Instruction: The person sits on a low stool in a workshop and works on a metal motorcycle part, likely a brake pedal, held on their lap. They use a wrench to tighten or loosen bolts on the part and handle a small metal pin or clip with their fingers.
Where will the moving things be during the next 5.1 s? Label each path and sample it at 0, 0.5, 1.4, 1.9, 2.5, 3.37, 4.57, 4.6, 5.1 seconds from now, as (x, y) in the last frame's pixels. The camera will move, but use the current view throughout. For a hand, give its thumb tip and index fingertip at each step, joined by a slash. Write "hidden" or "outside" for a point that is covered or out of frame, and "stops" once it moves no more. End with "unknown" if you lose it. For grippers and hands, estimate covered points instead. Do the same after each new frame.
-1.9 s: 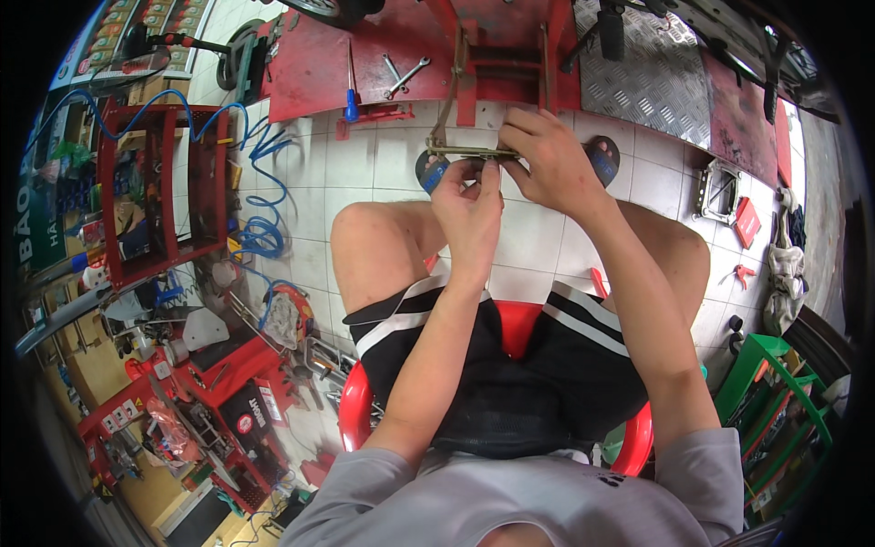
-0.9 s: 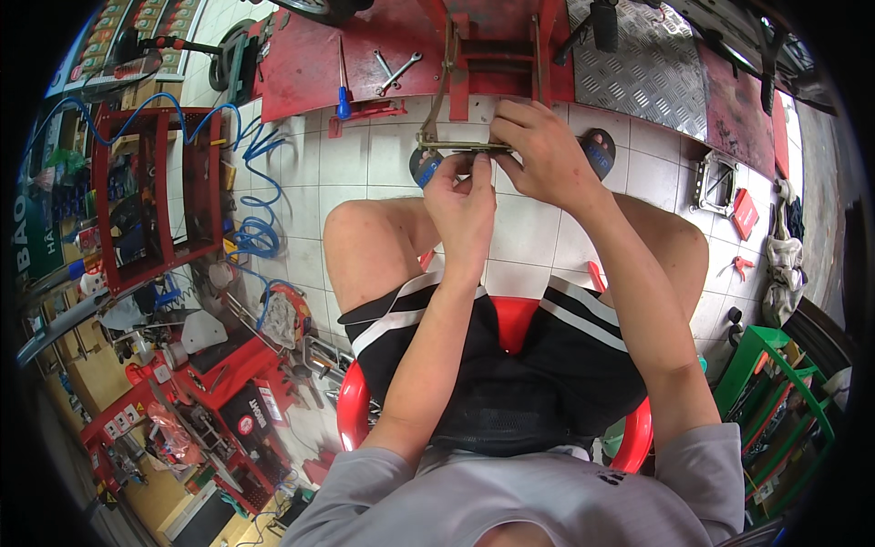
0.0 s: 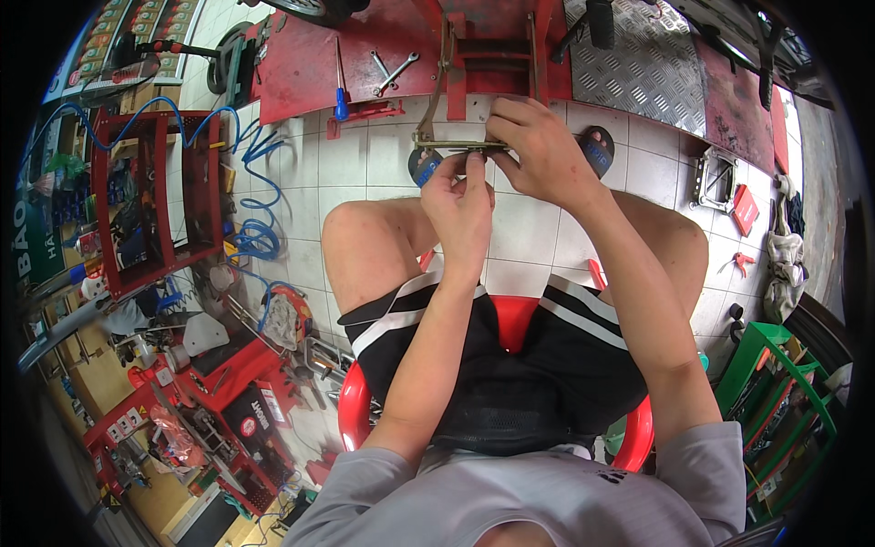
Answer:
left hand: (478, 156)/(484, 162) (479, 156)/(480, 161) (480, 155)/(481, 159) (480, 153)/(478, 163) (478, 152)/(475, 156) (483, 150)/(485, 162) (476, 150)/(479, 158) (475, 150)/(476, 156) (476, 155)/(469, 151)

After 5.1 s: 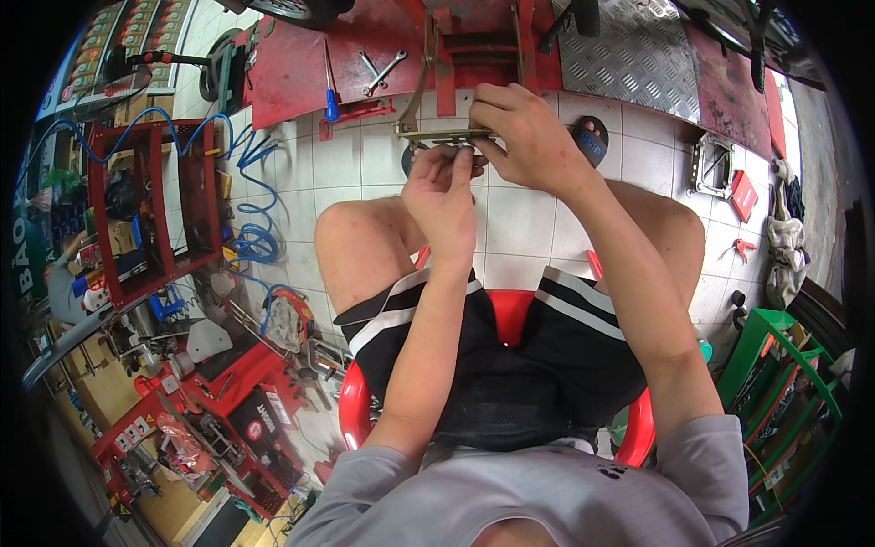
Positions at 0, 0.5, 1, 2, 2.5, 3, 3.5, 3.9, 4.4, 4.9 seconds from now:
brass-coloured U-shaped metal bracket: (447, 134) (456, 129) (457, 148) (446, 156) (451, 162) (463, 153) (462, 162) (462, 163) (461, 164) (450, 167)
small T-shaped metal plate: (440, 144) (457, 139) hidden hidden hidden hidden (460, 157) (461, 157) (460, 157) (451, 158)
left hand: (465, 150)/(458, 145) (358, 128)/(358, 117) (404, 75)/(398, 79) (482, 244)/(472, 245) (475, 244)/(471, 244) (425, 106)/(422, 104) (426, 83)/(428, 77) (427, 81)/(428, 76) (410, 49)/(416, 48) (437, 55)/(424, 60)
right hand: (486, 140)/(482, 125) (489, 140)/(488, 123) (494, 155)/(495, 141) (479, 160)/(477, 145) (482, 169)/(485, 157) (492, 157)/(494, 146) (494, 169)/(496, 155) (493, 169)/(496, 157) (495, 167)/(494, 156) (484, 173)/(482, 164)

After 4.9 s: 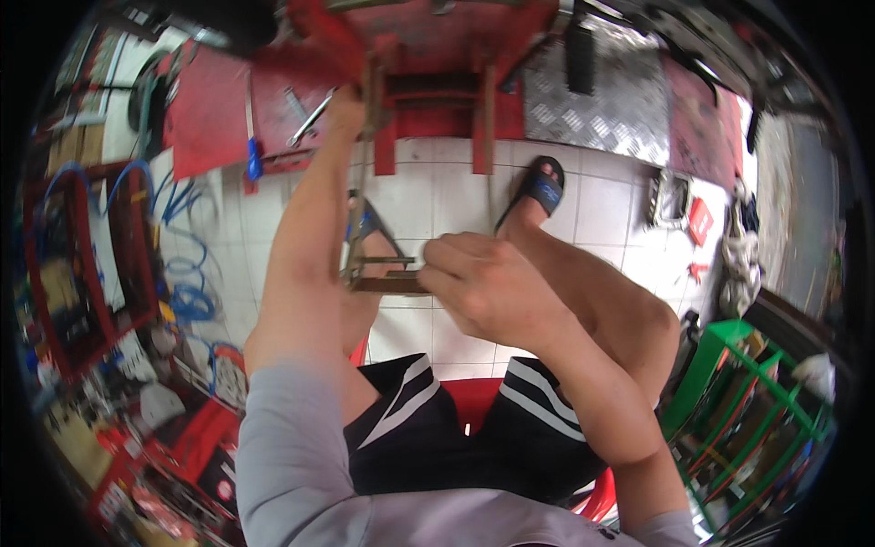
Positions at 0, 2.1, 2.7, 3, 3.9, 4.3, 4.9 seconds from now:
brass-coloured U-shaped metal bracket: (402, 286) (375, 260) (415, 279) (412, 285) (447, 257) (433, 243) (488, 259)
small T-shaped metal plate: (403, 273) hidden (414, 241) (428, 240) (538, 163) (337, 102) (347, 110)
left hand: (377, 88)/(360, 93) (510, 191)/(505, 155) (404, 284)/(401, 255) (409, 290)/(406, 259) (449, 268)/(447, 248) (480, 267)/(465, 246) (467, 268)/(455, 247)
right hand: (444, 290)/(442, 282) (419, 264)/(399, 251) (457, 272)/(456, 254) (460, 265)/(451, 243) (558, 168)/(544, 143) (327, 97)/(333, 91) (600, 145)/(581, 152)

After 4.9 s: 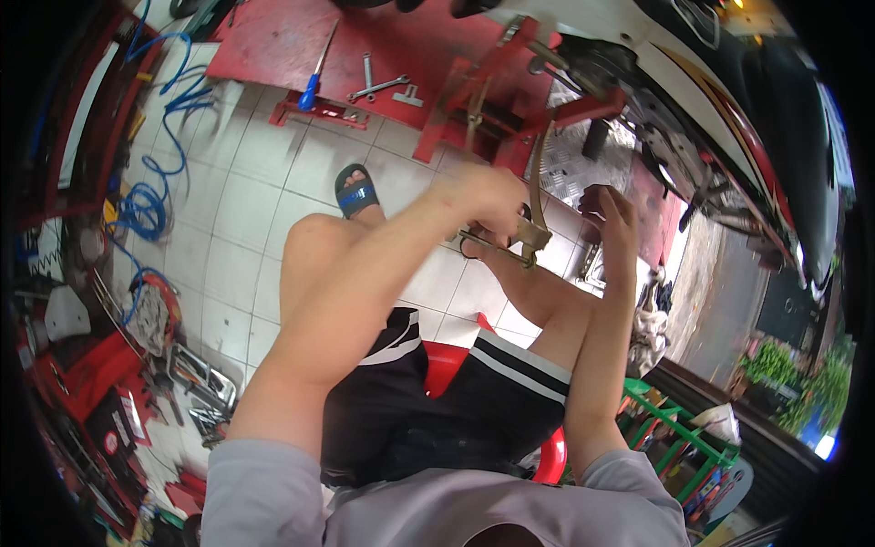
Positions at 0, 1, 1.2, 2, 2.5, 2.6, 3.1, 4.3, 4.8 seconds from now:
brass-coloured U-shaped metal bracket: (517, 232) (522, 199) (525, 194) (525, 196) (514, 202) (510, 207) (509, 213) (520, 215) (525, 214)
left hand: (503, 233)/(492, 220) (516, 152)/(509, 150) (473, 153)/(474, 152) (476, 170)/(474, 180) (471, 174)/(474, 200) (470, 177)/(471, 202) (480, 175)/(480, 186) (469, 191)/(467, 188) (477, 181)/(472, 188)
right hand: (599, 188)/(583, 190) (577, 203)/(545, 201) (583, 203)/(549, 198) (581, 199)/(542, 198) (565, 202)/(533, 201) (561, 204)/(530, 204) (553, 236)/(528, 240) (505, 203)/(484, 196) (516, 201)/(493, 198)

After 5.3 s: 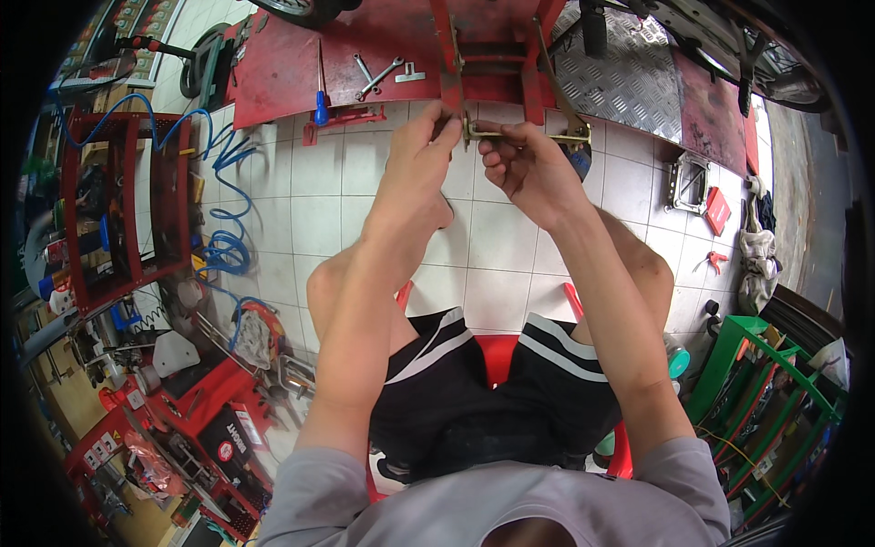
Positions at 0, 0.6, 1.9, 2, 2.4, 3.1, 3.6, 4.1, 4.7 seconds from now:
right hand: (511, 126)/(484, 131) (514, 123)/(487, 131) (515, 123)/(491, 130) (514, 123)/(491, 129) (509, 126)/(496, 132) (509, 123)/(485, 130) (484, 131)/(488, 137) (477, 126)/(487, 133) (478, 124)/(485, 131)

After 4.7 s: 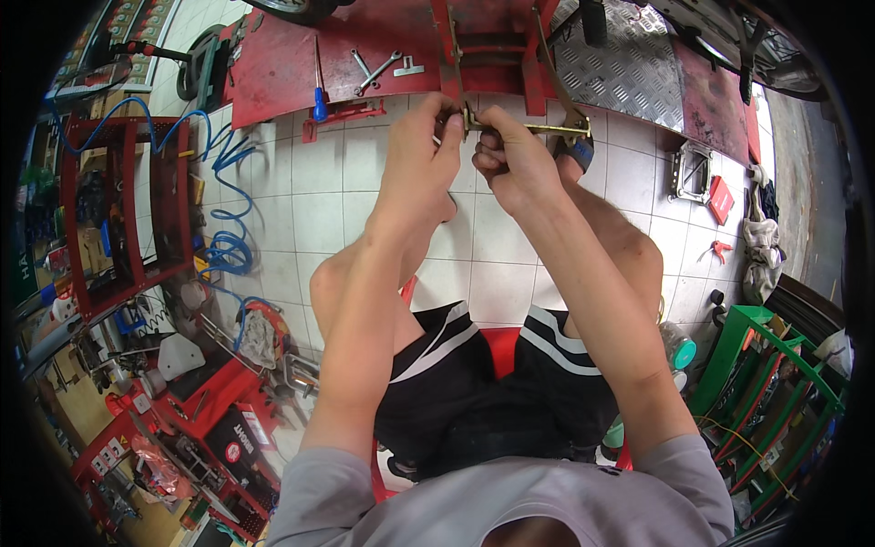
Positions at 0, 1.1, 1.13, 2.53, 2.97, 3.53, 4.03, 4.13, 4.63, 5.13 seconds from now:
brass-coloured U-shaped metal bracket: (530, 127) (529, 127) (530, 128) (518, 149) (511, 153) (508, 149) (518, 153) (516, 151) (503, 151) (499, 150)
left hand: (459, 110)/(460, 116) (453, 103)/(457, 127) (455, 102)/(457, 126) (470, 96)/(467, 84) (565, 86)/(563, 83) (480, 111)/(482, 107) (466, 140)/(474, 135) (465, 129)/(472, 122) (571, 76)/(568, 74) (532, 82)/(531, 75)
right hand: (480, 114)/(487, 121) (476, 111)/(497, 124) (476, 111)/(497, 124) (474, 142)/(476, 150) (451, 146)/(445, 154) (462, 142)/(458, 148) (481, 145)/(473, 147) (478, 142)/(467, 146) (466, 132)/(450, 156) (464, 141)/(456, 159)

